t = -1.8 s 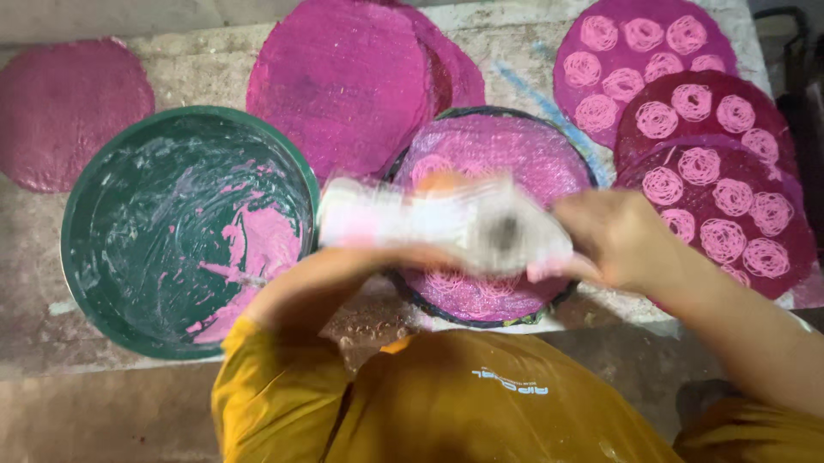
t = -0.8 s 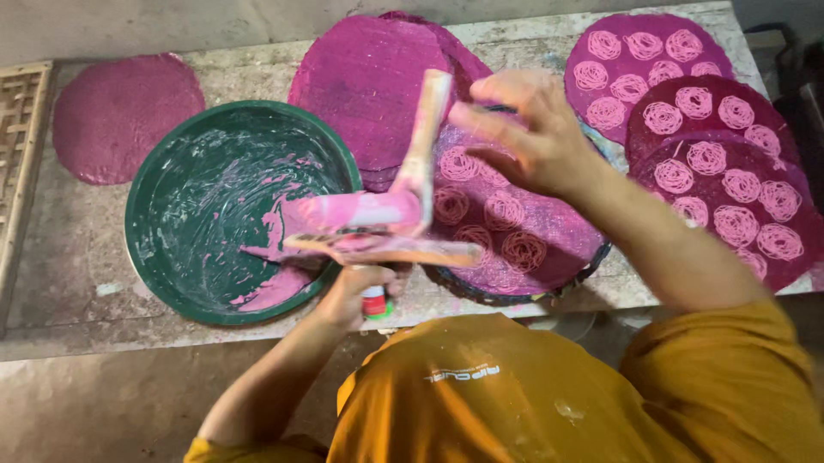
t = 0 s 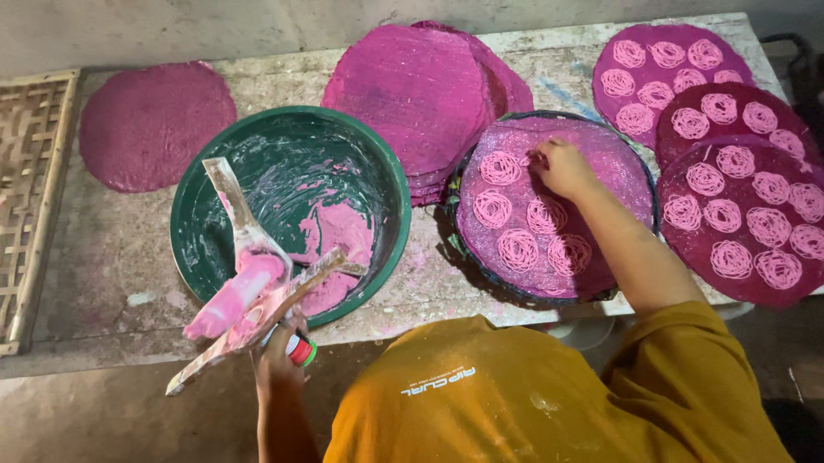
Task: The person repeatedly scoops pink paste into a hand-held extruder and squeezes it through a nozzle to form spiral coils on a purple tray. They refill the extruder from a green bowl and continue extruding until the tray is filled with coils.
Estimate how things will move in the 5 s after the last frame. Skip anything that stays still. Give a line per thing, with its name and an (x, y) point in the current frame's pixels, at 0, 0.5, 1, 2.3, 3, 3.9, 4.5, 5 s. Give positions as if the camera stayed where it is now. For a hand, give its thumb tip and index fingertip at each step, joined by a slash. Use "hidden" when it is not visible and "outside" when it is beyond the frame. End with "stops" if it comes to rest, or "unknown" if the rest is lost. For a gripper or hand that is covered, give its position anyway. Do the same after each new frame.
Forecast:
wooden hand-press extruder: (257, 298) (297, 236) (247, 250) (242, 252) (291, 241) (218, 213) (204, 219) (494, 228)
small wooden spatula: (337, 265) (328, 259) (320, 254) (371, 283) (319, 246) (326, 243) (353, 270) (347, 269)
pink paste coil: (541, 163) (368, 198) (241, 274) (238, 275) hidden hidden hidden hidden
left hand: (290, 323)/(291, 305) (308, 249)/(256, 221) (267, 257)/(227, 245) (270, 253)/(224, 239) (303, 256)/(291, 231) (241, 236)/(166, 193) (246, 245)/(227, 226) (463, 262)/(449, 241)
right hand: (530, 158)/(534, 145) (400, 190)/(380, 168) (327, 255)/(328, 243) (384, 286)/(370, 277) (336, 241)/(328, 234) (341, 249)/(317, 233) (369, 266)/(352, 251) (565, 205)/(534, 147)

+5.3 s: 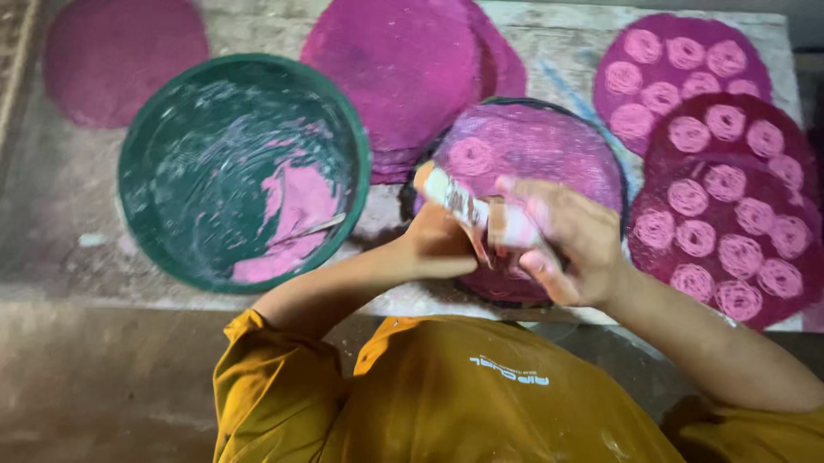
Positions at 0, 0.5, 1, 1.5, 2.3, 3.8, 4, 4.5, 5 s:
wooden hand-press extruder: (496, 225) (581, 186) (548, 137) (553, 133) (594, 109) (641, 216) (643, 221) (655, 214) (582, 174)
left hand: (492, 214)/(508, 208) (478, 114)/(540, 59) (461, 70)/(477, 70) (469, 61)/(486, 60) (514, 138)/(510, 112) (563, 127)/(585, 142) (579, 159)/(604, 187) (565, 196)/(571, 185) (497, 83)/(520, 110)
right hand: (533, 254)/(534, 198) (663, 200)/(589, 231) (588, 162)/(584, 208) (593, 154)/(595, 202) (620, 133)/(600, 163) (678, 251)/(671, 287) (679, 253)/(665, 281) (685, 253)/(664, 277) (618, 202)/(618, 239)

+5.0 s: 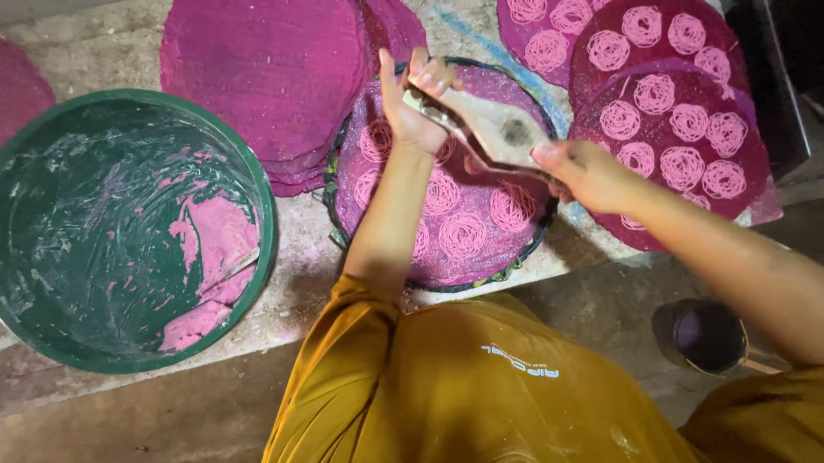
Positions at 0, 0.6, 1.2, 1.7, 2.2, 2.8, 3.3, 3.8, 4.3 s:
wooden hand-press extruder: (500, 132) (510, 128) (528, 95) (546, 110) (548, 92) (559, 89) (594, 63) (416, 314) (245, 414)
left hand: (381, 53)/(415, 79) (391, 54)/(419, 77) (466, 105)/(466, 103) (447, 26)/(479, 42) (446, 20)/(473, 48) (473, 20)/(514, 31) (507, 104)/(506, 73) (482, 312)/(488, 307) (224, 412)/(247, 373)
right hand: (543, 153)/(554, 189) (551, 139)/(566, 172) (565, 119)/(567, 146) (593, 123)/(588, 164) (590, 105)/(594, 121) (606, 104)/(605, 126) (631, 98)/(619, 125) (509, 294)/(514, 240) (350, 435)/(365, 394)

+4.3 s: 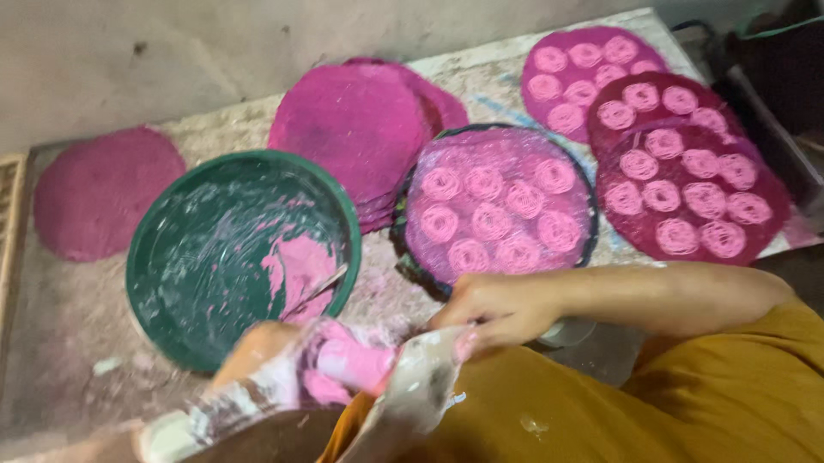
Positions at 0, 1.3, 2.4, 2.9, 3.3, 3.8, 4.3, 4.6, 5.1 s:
wooden hand-press extruder: (354, 373) (261, 320) (237, 288) (228, 292) (217, 293) (181, 293) (189, 266) (185, 255) (341, 253)
small wooden spatula: (319, 289) (325, 316) (280, 263) (233, 277) (181, 309) (214, 257) (269, 237) (266, 275) (286, 280)
left hand: (327, 386)/(342, 358) (224, 333)/(233, 306) (249, 301)/(206, 269) (255, 304)/(238, 284) (245, 301)/(229, 277) (208, 289)/(183, 277) (211, 271)/(185, 258) (206, 271)/(142, 262) (354, 300)/(354, 276)
right hand: (460, 361)/(461, 348) (357, 307)/(353, 305) (315, 242)/(308, 236) (301, 244)/(283, 253) (241, 272)/(224, 272) (278, 245)/(261, 236) (306, 247)/(287, 235) (303, 271)/(284, 260) (310, 246)/(289, 205)

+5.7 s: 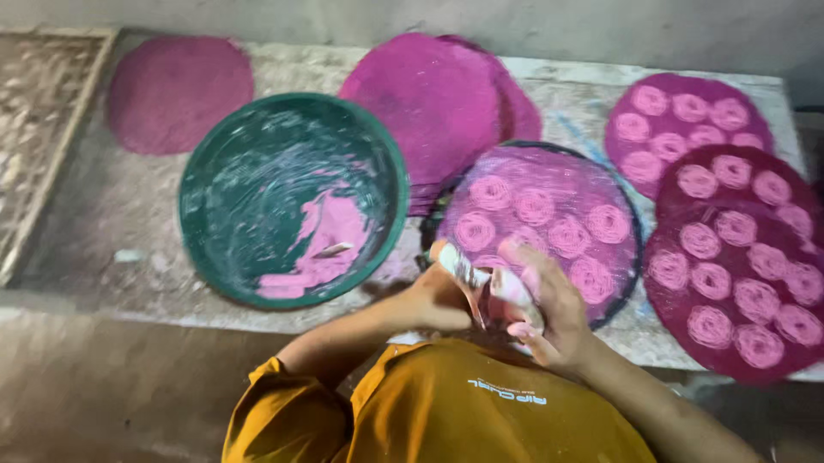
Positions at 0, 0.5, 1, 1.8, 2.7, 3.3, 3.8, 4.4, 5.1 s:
wooden hand-press extruder: (496, 293) (704, 335) (715, 306) (527, 271) (515, 214) (515, 209) (543, 218) (534, 278) (551, 270)
round purple mesh mat: (541, 231) (534, 244) (524, 248) (535, 244) stops
round black basket tray: (536, 237) (535, 248) (526, 251) (532, 247) stops
left hand: (498, 327)/(516, 309) (552, 148)/(554, 135) (451, 181)/(465, 161) (413, 227)/(453, 207) (417, 158)/(445, 162) (424, 159)/(472, 162) (437, 233)/(455, 225) (440, 200)/(464, 221) (455, 200)/(476, 216)
right hand: (523, 327)/(527, 271) (659, 392)/(668, 350) (665, 358)/(662, 315) (581, 300)/(540, 312) (555, 237)/(561, 278) (557, 229)/(555, 254) (586, 244)/(570, 271) (584, 303)/(585, 341) (598, 292)/(600, 321)

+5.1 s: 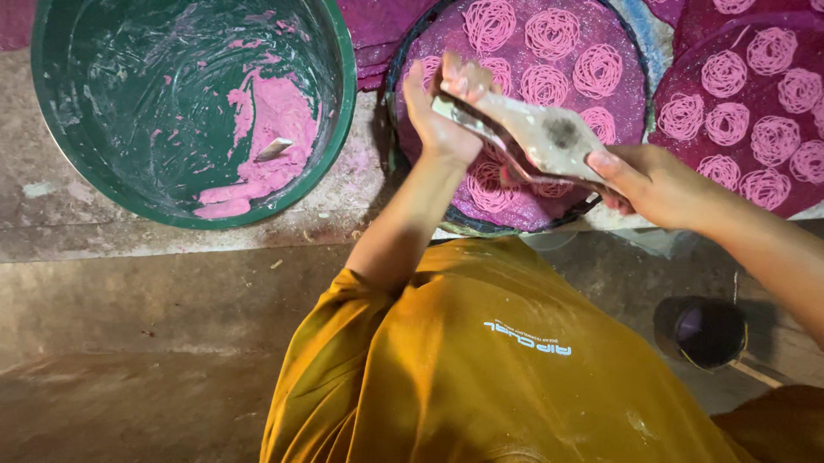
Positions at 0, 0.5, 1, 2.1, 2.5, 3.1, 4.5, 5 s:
wooden hand-press extruder: (541, 139) (540, 133) outside outside stops
round purple mesh mat: (521, 113) (521, 113) (521, 113) (517, 114) (516, 113) (513, 112) (534, 105) (538, 105)
left hand: (415, 60)/(444, 80) (451, 128)/(474, 128) (402, 184)/(405, 164) (405, 84)/(399, 69) (406, 58)/(402, 52) (389, 132)/(385, 101) (419, 141)/(398, 125) (416, 133)/(409, 123)
right hand: (596, 159)/(596, 191) (592, 159)/(580, 175) outside (627, 96)/(636, 83) (617, 86)/(628, 85) (614, 87)/(627, 76) (631, 80)/(658, 39) (623, 84)/(645, 41)

